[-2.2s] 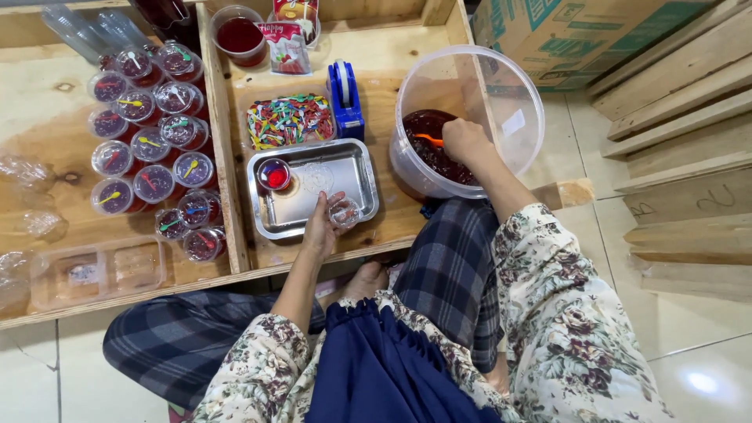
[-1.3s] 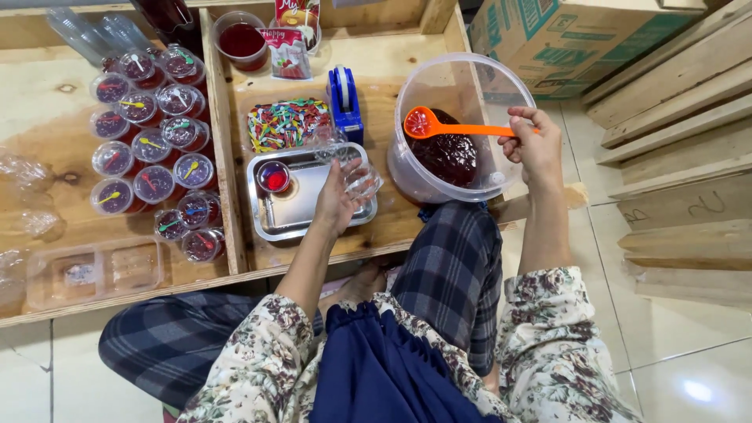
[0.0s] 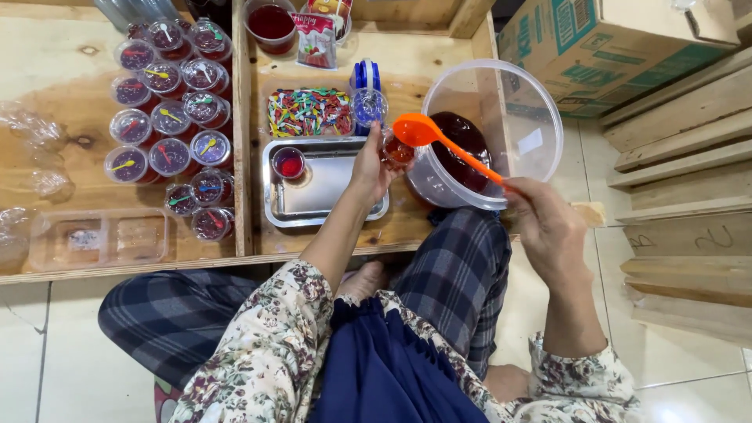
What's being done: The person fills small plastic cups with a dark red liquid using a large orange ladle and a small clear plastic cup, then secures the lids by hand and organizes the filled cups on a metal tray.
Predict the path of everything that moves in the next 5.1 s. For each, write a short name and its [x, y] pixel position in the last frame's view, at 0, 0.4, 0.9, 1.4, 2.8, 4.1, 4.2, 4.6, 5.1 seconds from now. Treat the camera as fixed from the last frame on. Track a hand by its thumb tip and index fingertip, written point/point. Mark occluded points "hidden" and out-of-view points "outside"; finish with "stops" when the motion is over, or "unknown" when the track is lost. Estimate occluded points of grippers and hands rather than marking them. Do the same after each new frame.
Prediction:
orange plastic ladle: [451, 147] [469, 148] [476, 158] [509, 152] [339, 169] [347, 198] stops
small clear cup with hinged lid: [395, 149] [393, 155] [391, 157] [407, 161] [324, 174] [343, 199] [340, 195] [329, 189] [335, 187]
left hand: [373, 121]/[397, 131] [367, 127]/[391, 132] [364, 130]/[388, 135] [384, 135]/[411, 140] [298, 154]/[319, 148] [319, 173]/[342, 171] [317, 172]/[337, 171] [321, 172]/[326, 160] [337, 180]/[328, 167]
right hand: [508, 191]/[503, 181] [498, 149]/[498, 137] [513, 149]/[507, 137] [594, 151]/[589, 133] [378, 198]/[374, 184] [338, 150]/[325, 150] [338, 153]/[329, 158] [337, 181]/[333, 174] [339, 182]/[338, 174]

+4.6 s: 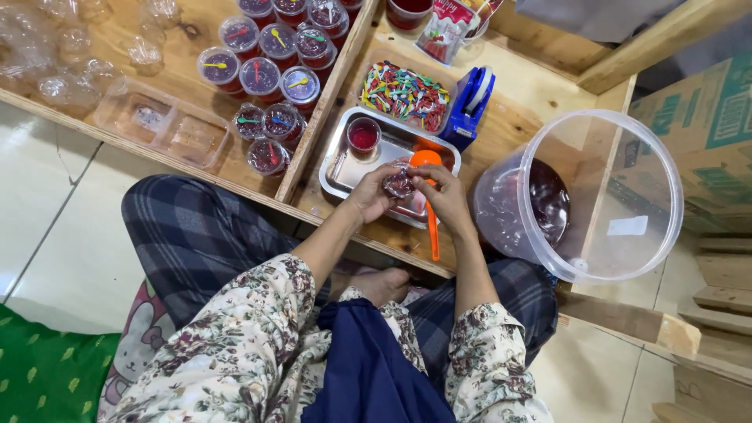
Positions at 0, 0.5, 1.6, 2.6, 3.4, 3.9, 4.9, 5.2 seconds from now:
small clear cup with hinged lid: [398, 183] [404, 184] [417, 199] [417, 197] [417, 192] [421, 196] [399, 188] [378, 167]
left hand: [399, 164]/[407, 155] [410, 178]/[407, 162] [421, 191]/[419, 175] [415, 191]/[416, 174] [423, 200]/[410, 173] [427, 205]/[418, 175] [401, 190]/[399, 168] [379, 174]/[371, 146]
right hand: [411, 180]/[410, 171] [411, 181]/[413, 172] [421, 193]/[428, 186] [426, 200]/[433, 190] [428, 190]/[435, 184] [428, 182]/[432, 181] [428, 176]/[429, 168] [408, 134]/[403, 114]

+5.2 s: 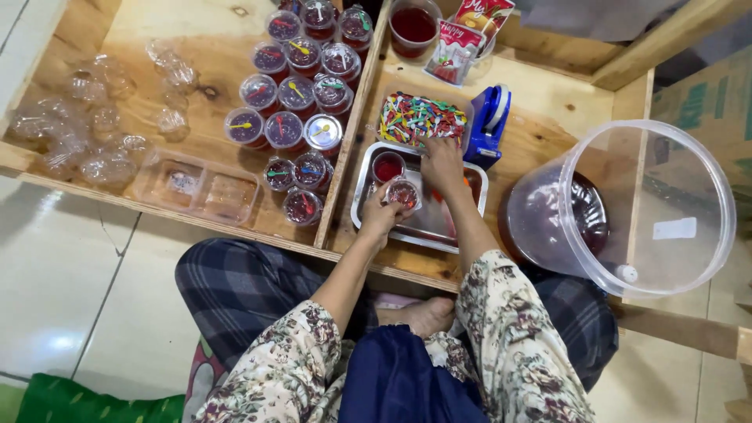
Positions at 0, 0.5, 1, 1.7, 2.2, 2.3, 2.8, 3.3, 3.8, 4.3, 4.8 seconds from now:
small clear cup with hinged lid: [402, 196] [379, 186] [377, 179] [321, 162] [280, 129] [273, 118] [259, 43] [278, 39] [282, 38] [293, 30] [293, 30]
tiny red plastic spoon: hidden hidden [405, 134] [312, 162] [280, 128] [269, 117] [256, 46] [276, 38] [278, 35] [289, 31] [289, 31]
left hand: [404, 203]/[392, 177] [380, 199]/[367, 170] [379, 194]/[367, 167] [334, 174]/[319, 145] [292, 142]/[278, 116] [281, 130]/[266, 105] [260, 65]/[254, 44] [272, 53]/[271, 37] [273, 49]/[275, 35] [229, 49]/[232, 35] [219, 109]/[183, 93]
right hand: [426, 158]/[418, 139] [418, 157]/[409, 147] [413, 143]/[409, 131] [335, 161]/[323, 146] [323, 140]/[301, 125] [316, 137]/[290, 115] [306, 72]/[275, 52] [315, 61]/[292, 44] [319, 61]/[298, 44] [307, 57]/[287, 37] [229, 86]/[214, 73]

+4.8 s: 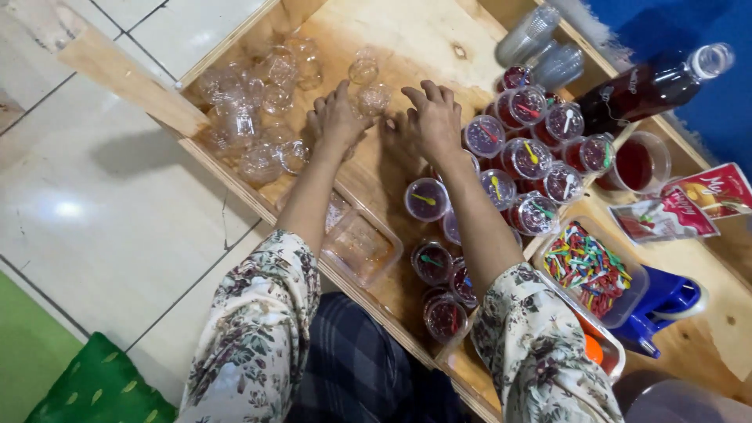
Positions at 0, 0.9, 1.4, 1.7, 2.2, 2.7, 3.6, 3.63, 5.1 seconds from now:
orange plastic ladle: [592, 351] [592, 351] [592, 351] [592, 351] [592, 351] [592, 351] [561, 368] [563, 367] [712, 422]
small clear cup with hinged lid: [374, 100] [394, 103] [559, 255] [622, 384] outside outside outside outside outside
small clear cup with hinged lid: [345, 135] [373, 120] [489, 241] [522, 331] [494, 329] [506, 331] [502, 325] stops
left hand: [374, 121]/[346, 83] [391, 124]/[372, 96] [502, 261]/[509, 229] [530, 344]/[540, 323] [505, 345]/[512, 326] [527, 369]/[538, 335] outside/[617, 377] outside/[620, 377] outside/[630, 387]
right hand: [410, 114]/[403, 92] [397, 125]/[396, 118] [537, 269]/[536, 258] [591, 380]/[597, 372] [592, 422]/[598, 421] outside [551, 396]/[565, 382] [552, 398]/[566, 383] outside

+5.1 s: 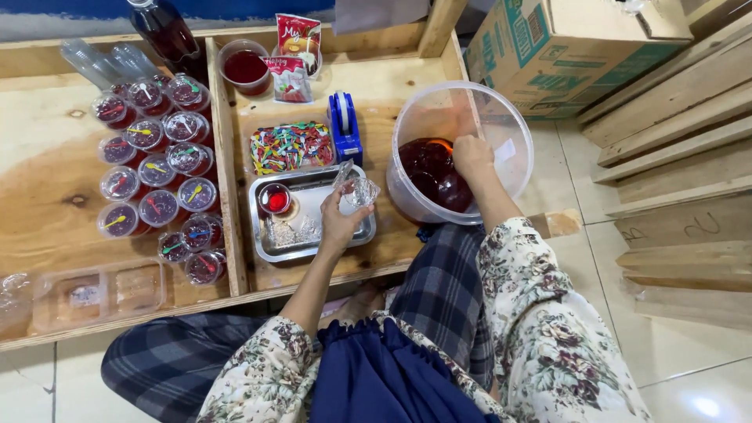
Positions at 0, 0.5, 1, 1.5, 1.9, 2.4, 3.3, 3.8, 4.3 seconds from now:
orange plastic ladle: [444, 146] [425, 182] [429, 177] [459, 175] [428, 165] [450, 148] [470, 150] [431, 166] [394, 185]
small clear cup with hinged lid: [361, 193] [363, 195] [367, 198] [368, 197] [365, 198] [368, 196] [379, 179] [371, 177] [370, 177]
left hand: [377, 209]/[352, 185] [376, 213]/[355, 188] [377, 215]/[358, 191] [379, 213]/[360, 187] [378, 214]/[358, 188] [380, 212]/[360, 184] [393, 200]/[369, 169] [388, 196]/[362, 165] [387, 194]/[362, 167]
right hand: [465, 151]/[463, 152] [441, 175]/[441, 173] [446, 179]/[445, 176] [474, 161]/[473, 164] [445, 170]/[443, 165] [471, 134]/[469, 130] [543, 135]/[543, 121] [490, 156]/[486, 144] [443, 212]/[433, 206]

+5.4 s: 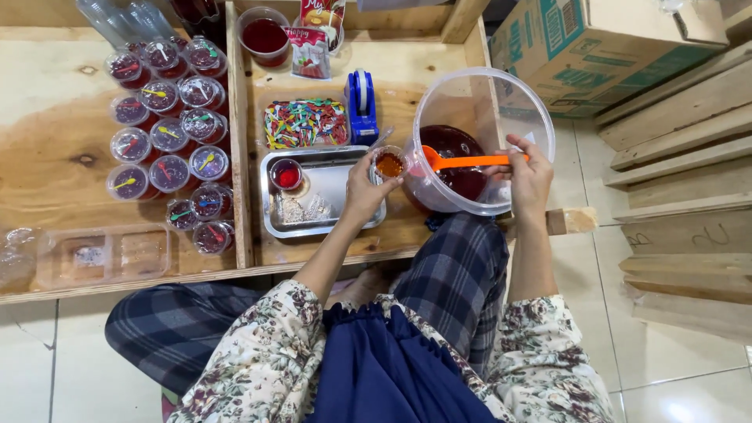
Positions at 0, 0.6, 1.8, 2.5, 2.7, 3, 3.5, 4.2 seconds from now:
orange plastic ladle: [465, 161] [490, 148] [350, 175] [361, 182] [359, 190] [365, 198] [364, 207] [364, 207]
small clear cup with hinged lid: [389, 165] [392, 161] [336, 162] [322, 172] [324, 172] [330, 180] [341, 192] [341, 190]
left hand: [405, 180]/[379, 150] [401, 182]/[387, 147] [358, 177]/[330, 152] [340, 187]/[313, 162] [339, 190]/[312, 161] [345, 193]/[319, 160] [354, 211]/[338, 172] [346, 198]/[335, 174]
right hand: [517, 152]/[513, 137] [581, 148]/[578, 126] [403, 223]/[389, 216] [389, 209]/[373, 196] [377, 225]/[362, 215] [380, 244]/[366, 231] [351, 152]/[338, 151] [354, 194]/[347, 186]

